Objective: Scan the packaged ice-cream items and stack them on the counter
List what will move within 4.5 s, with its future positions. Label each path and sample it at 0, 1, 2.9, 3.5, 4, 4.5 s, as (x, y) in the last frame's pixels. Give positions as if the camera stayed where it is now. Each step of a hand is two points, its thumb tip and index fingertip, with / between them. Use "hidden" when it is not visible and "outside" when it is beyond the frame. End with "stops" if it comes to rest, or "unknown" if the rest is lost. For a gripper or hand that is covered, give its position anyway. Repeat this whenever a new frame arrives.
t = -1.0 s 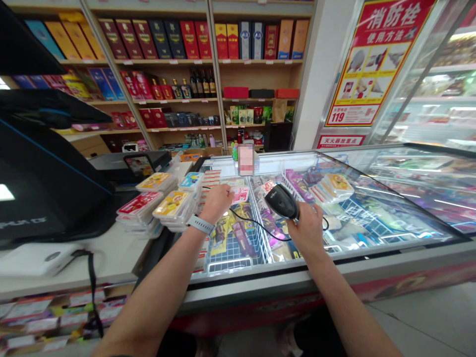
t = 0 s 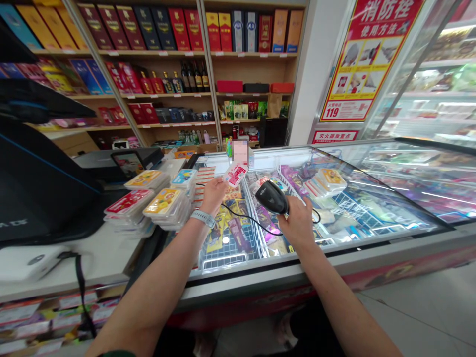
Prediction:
red-label ice-cream pack: (237, 176) (238, 176) (138, 176) stops
red-label ice-cream pack: (263, 180) (263, 180) (263, 180) (263, 180) (261, 185) (259, 190)
left hand: (231, 183)/(229, 181) (232, 183)/(232, 180) (199, 182)/(196, 187) (219, 187)/(221, 177) unknown

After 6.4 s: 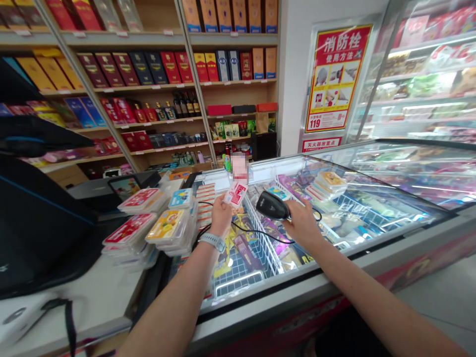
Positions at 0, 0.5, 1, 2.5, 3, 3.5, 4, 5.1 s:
black handheld barcode scanner: (273, 206) (273, 207) (273, 207) (276, 206) (283, 200) (285, 199) (283, 200) (272, 210)
red-label ice-cream pack: (237, 193) (237, 194) hidden (178, 195) stops
blue-label ice-cream pack: (278, 192) (278, 192) (278, 192) hidden hidden hidden (246, 201) (242, 198)
right hand: (285, 217)/(280, 208) (285, 217)/(280, 208) (285, 218)/(281, 208) (289, 218)/(285, 208) (293, 213)/(292, 204) (294, 212)/(293, 203) (292, 213)/(291, 204) (284, 221)/(280, 213)

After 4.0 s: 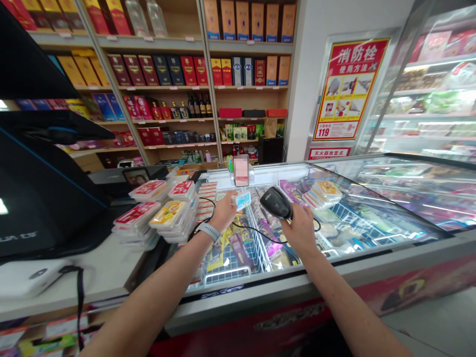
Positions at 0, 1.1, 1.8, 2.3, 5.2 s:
black handheld barcode scanner: (277, 203) (265, 211) (264, 211) (265, 210) (287, 202)
blue-label ice-cream pack: (242, 200) (239, 197) (237, 192) (240, 193) (192, 183)
left hand: (238, 209)/(239, 195) (239, 208)/(232, 202) (237, 203)/(231, 196) (239, 202)/(233, 195) unknown
right hand: (283, 216)/(284, 208) (276, 223)/(272, 215) (274, 222)/(271, 213) (276, 223)/(271, 213) (294, 215)/(295, 204)

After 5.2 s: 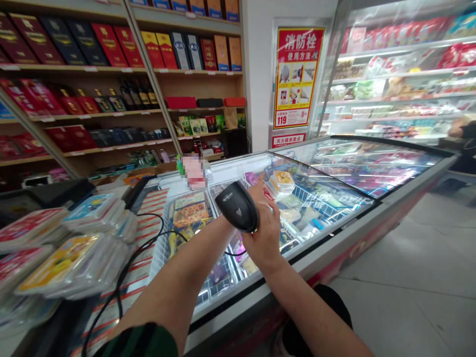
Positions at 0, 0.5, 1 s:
black handheld barcode scanner: (238, 207) (232, 209) (269, 202)
right hand: (248, 221)/(246, 208) (242, 224)/(241, 212) (273, 217)/(276, 203)

